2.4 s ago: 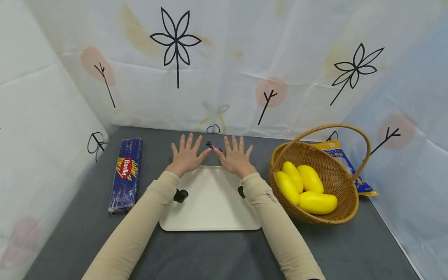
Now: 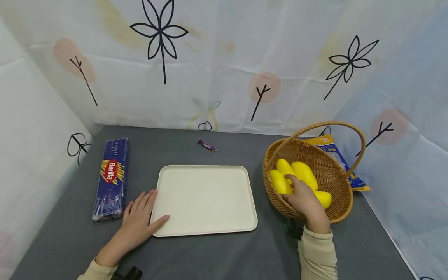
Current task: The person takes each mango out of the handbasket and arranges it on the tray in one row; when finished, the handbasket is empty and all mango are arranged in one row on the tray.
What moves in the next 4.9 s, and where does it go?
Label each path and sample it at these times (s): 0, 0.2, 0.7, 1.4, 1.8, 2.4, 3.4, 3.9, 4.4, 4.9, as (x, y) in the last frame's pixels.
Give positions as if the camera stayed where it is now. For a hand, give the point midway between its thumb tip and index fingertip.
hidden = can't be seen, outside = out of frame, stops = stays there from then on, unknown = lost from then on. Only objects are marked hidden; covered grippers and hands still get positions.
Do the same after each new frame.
yellow mango: (281, 184) (282, 184) (290, 180) (261, 180) (210, 178) (174, 184) (169, 184) stops
right hand: (283, 186) (283, 184) (293, 178) (266, 179) (210, 175) (175, 179) (170, 187) (171, 188) (206, 202) (280, 177)

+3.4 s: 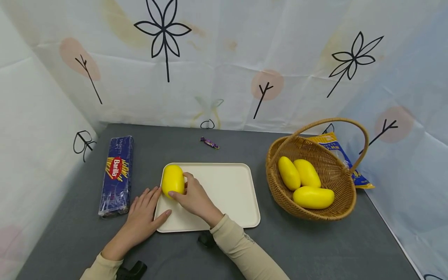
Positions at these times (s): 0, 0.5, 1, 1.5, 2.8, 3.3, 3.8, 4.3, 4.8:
yellow mango: (289, 173) (289, 173) (289, 173) (289, 173) (286, 174) (287, 174) (286, 175) (301, 176) (285, 181)
right hand: (173, 184) (175, 185) (209, 199) (283, 174) (285, 169) (283, 170) (287, 171) (301, 174) (288, 181)

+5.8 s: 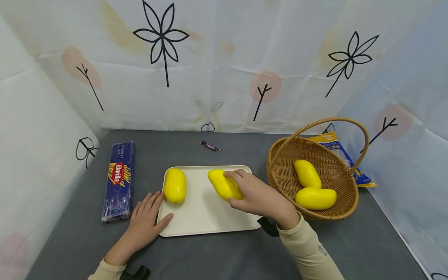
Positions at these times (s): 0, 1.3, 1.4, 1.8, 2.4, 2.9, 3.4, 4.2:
yellow mango: (225, 185) (197, 182) stops
right hand: (225, 188) (193, 184) (193, 185) (194, 186) (194, 186) (200, 187) (264, 179) (303, 169)

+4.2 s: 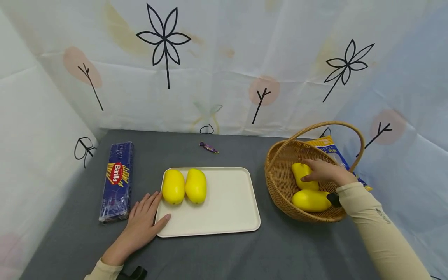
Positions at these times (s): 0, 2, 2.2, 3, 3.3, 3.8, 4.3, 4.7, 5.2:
yellow mango: (305, 177) (298, 177) (298, 177) (297, 171) (295, 167) (296, 166) (300, 175) (280, 182) (242, 189)
right hand: (300, 172) (297, 175) (297, 175) (297, 169) (295, 166) (296, 164) (298, 173) (281, 180) (241, 187)

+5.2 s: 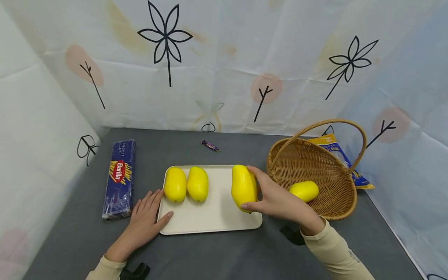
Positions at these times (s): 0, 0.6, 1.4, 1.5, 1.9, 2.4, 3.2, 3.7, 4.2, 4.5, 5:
yellow mango: (244, 187) (225, 185) (220, 182) stops
right hand: (243, 185) (224, 181) (219, 179) (219, 179) (219, 179) (218, 179) (223, 181) (241, 188) (294, 177) (307, 180) (300, 180)

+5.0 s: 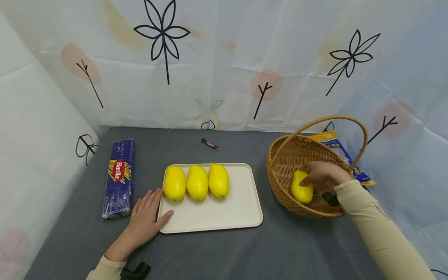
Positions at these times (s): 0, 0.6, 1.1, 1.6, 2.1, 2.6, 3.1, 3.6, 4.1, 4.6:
yellow mango: (302, 187) (300, 186) (300, 186) (302, 179) (303, 175) (284, 184) (252, 187) (245, 185) (240, 183) (239, 180)
right hand: (300, 177) (294, 181) (296, 183) (298, 175) (300, 170) (283, 180) (250, 184) (245, 180) (240, 178) (238, 175)

